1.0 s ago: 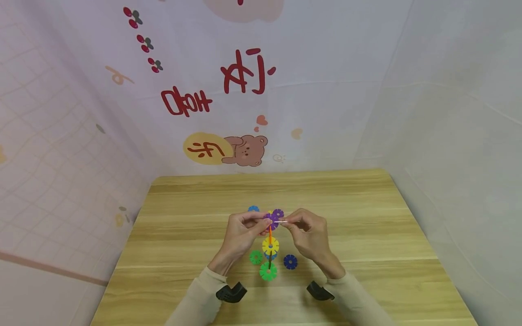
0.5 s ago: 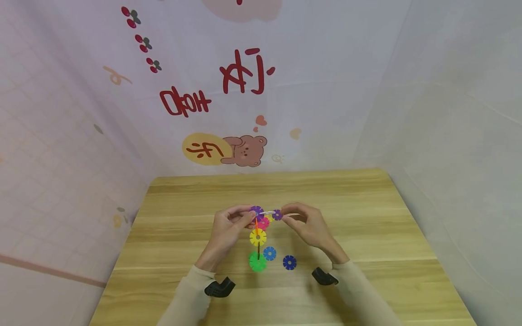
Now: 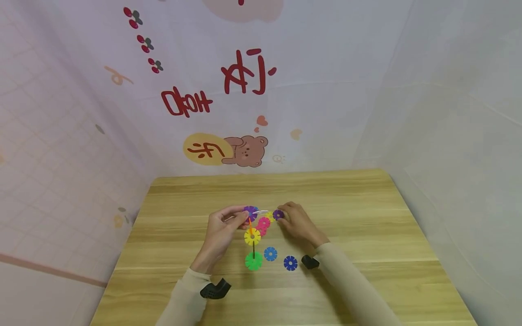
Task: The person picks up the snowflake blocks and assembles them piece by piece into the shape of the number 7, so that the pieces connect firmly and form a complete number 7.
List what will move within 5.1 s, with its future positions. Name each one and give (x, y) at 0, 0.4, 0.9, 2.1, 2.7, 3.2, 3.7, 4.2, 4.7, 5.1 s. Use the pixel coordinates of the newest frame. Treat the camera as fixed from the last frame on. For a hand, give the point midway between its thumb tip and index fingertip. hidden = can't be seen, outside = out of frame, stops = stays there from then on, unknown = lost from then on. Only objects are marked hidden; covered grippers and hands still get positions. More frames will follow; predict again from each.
multicolored snowflake block chain: (253, 235) (252, 237) (257, 238) (261, 239) (263, 242) (265, 242) (266, 239) (263, 243) (262, 242) (256, 239)
left hand: (247, 213) (248, 214) (252, 215) (256, 215) (260, 218) (262, 219) (263, 216) (273, 218) (274, 221) (266, 216)
right hand: (278, 215) (277, 217) (285, 218) (286, 212) (285, 215) (286, 216) (285, 212) (281, 216) (281, 214) (284, 225)

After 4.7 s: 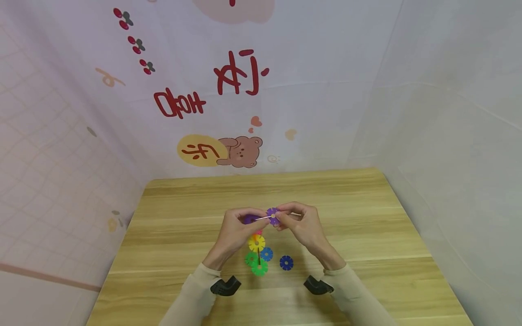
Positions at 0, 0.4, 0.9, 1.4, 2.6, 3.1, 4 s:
multicolored snowflake block chain: (257, 243) (251, 240) (246, 238) (246, 239) (252, 244) (253, 246) (257, 246)
purple snowflake block: (274, 216) (264, 212) (260, 210) (260, 210) (269, 216) (270, 218) (275, 219)
dark blue snowflake block: (286, 263) (286, 263) (286, 263) (288, 263) (284, 213) stops
left hand: (268, 221) (261, 217) (255, 215) (255, 215) (264, 218) (266, 220) (271, 223)
right hand: (275, 214) (279, 225) (284, 266) (286, 264) (289, 214) (287, 218) (289, 220)

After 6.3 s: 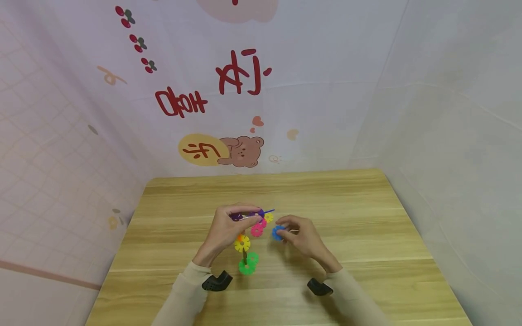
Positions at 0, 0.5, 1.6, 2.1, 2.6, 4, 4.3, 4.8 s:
multicolored snowflake block chain: (242, 243) (243, 247) (242, 252) (245, 251) (245, 250) (231, 242) stops
purple snowflake block: (258, 215) (260, 217) (263, 225) (264, 225) (265, 225) (247, 215) stops
dark blue snowflake block: (268, 211) (269, 213) (271, 223) (273, 222) (272, 221) (253, 209) stops
light blue snowflake block: (279, 233) (289, 216) (283, 220) (284, 220) (282, 219) (263, 206) stops
left hand: (260, 217) (261, 219) (265, 228) (267, 228) (268, 227) (248, 215) stops
right hand: (276, 232) (289, 213) (282, 216) (282, 216) (281, 216) (264, 229) (249, 260) (250, 264)

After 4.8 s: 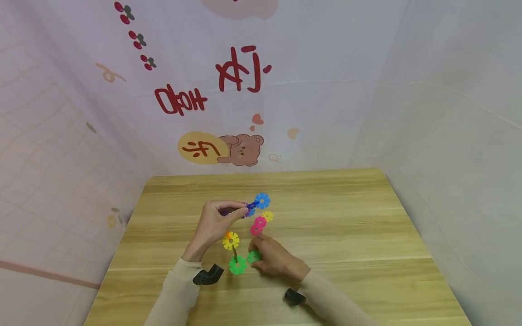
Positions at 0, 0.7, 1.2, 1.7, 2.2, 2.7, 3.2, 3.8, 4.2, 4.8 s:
multicolored snowflake block chain: (231, 240) (234, 243) (235, 246) (236, 246) (238, 245) (242, 245) (243, 244) (236, 248) (225, 251) (212, 253)
dark blue snowflake block: (253, 205) (257, 209) (261, 213) (263, 215) (265, 213) (269, 215) (270, 214) (262, 215) (246, 214) hidden
light blue snowflake block: (262, 201) (266, 206) (271, 211) (273, 212) (275, 211) (279, 213) (280, 212) (269, 218) (256, 218) (243, 218)
green snowflake block: (254, 257) (285, 212) (286, 207) (286, 207) (287, 206) (290, 207) (290, 210) (278, 213) (266, 211) (251, 210)
left hand: (247, 211) (251, 216) (255, 220) (257, 221) (259, 219) (264, 221) (265, 221) (273, 218) (261, 216) (246, 216)
right hand: (250, 262) (288, 214) (290, 208) (291, 209) (290, 210) (292, 212) (293, 212) (278, 217) (273, 214) (266, 215)

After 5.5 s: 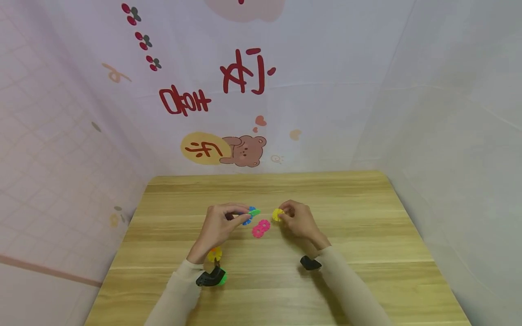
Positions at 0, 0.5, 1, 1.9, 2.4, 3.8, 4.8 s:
multicolored snowflake block chain: (214, 254) (221, 254) (225, 255) (232, 256) (232, 257) (223, 251) (223, 254)
light blue snowflake block: (246, 220) (254, 223) (257, 223) (261, 225) (260, 225) (250, 218) (254, 219)
green snowflake block: (254, 213) (263, 215) (265, 216) (268, 217) (268, 217) (257, 210) (261, 211)
yellow snowflake block: (278, 215) (276, 211) (275, 211) (278, 214) (277, 214) (267, 206) (272, 208)
pink snowflake block: (258, 232) (258, 232) (258, 232) (258, 232) (258, 232) (258, 232) (288, 205)
left hand: (250, 218) (257, 219) (261, 220) (266, 220) (265, 218) (254, 213) (258, 215)
right hand: (278, 215) (278, 209) (277, 211) (280, 214) (278, 214) (258, 231) (290, 206)

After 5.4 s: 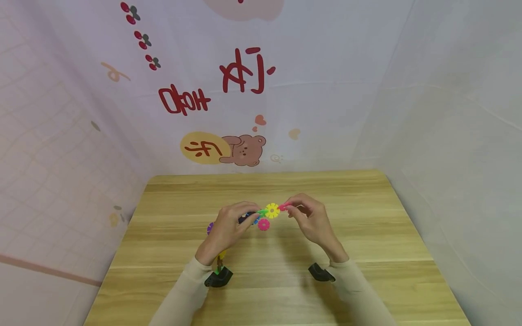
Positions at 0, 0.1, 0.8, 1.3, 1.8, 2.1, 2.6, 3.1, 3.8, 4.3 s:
multicolored snowflake block chain: (221, 255) (222, 255) (220, 258) (209, 240) (206, 244) (207, 245) (206, 245) (196, 240) stops
light blue snowflake block: (255, 220) (256, 220) (250, 219) (247, 218) (249, 219) (250, 219) (248, 219) (236, 212) (234, 211) (239, 214)
green snowflake block: (263, 213) (263, 213) (261, 216) (257, 217) hidden hidden hidden (246, 212) (245, 209) (248, 211)
yellow snowflake block: (272, 210) (273, 211) (271, 216) (268, 218) (267, 219) (268, 219) (267, 220) (256, 212) (254, 210) (257, 214)
pink snowflake block: (285, 206) (285, 207) (282, 213) (279, 215) (277, 216) (278, 216) (276, 217) (265, 207) (261, 206) (265, 209)
pink snowflake block: (264, 225) (264, 225) (264, 225) (264, 225) (264, 225) (264, 225) (264, 225) (264, 225) (267, 225) (283, 206)
right hand: (286, 209) (286, 210) (282, 215) (280, 218) (280, 217) (280, 217) (277, 218) (267, 224) (266, 227) (283, 205)

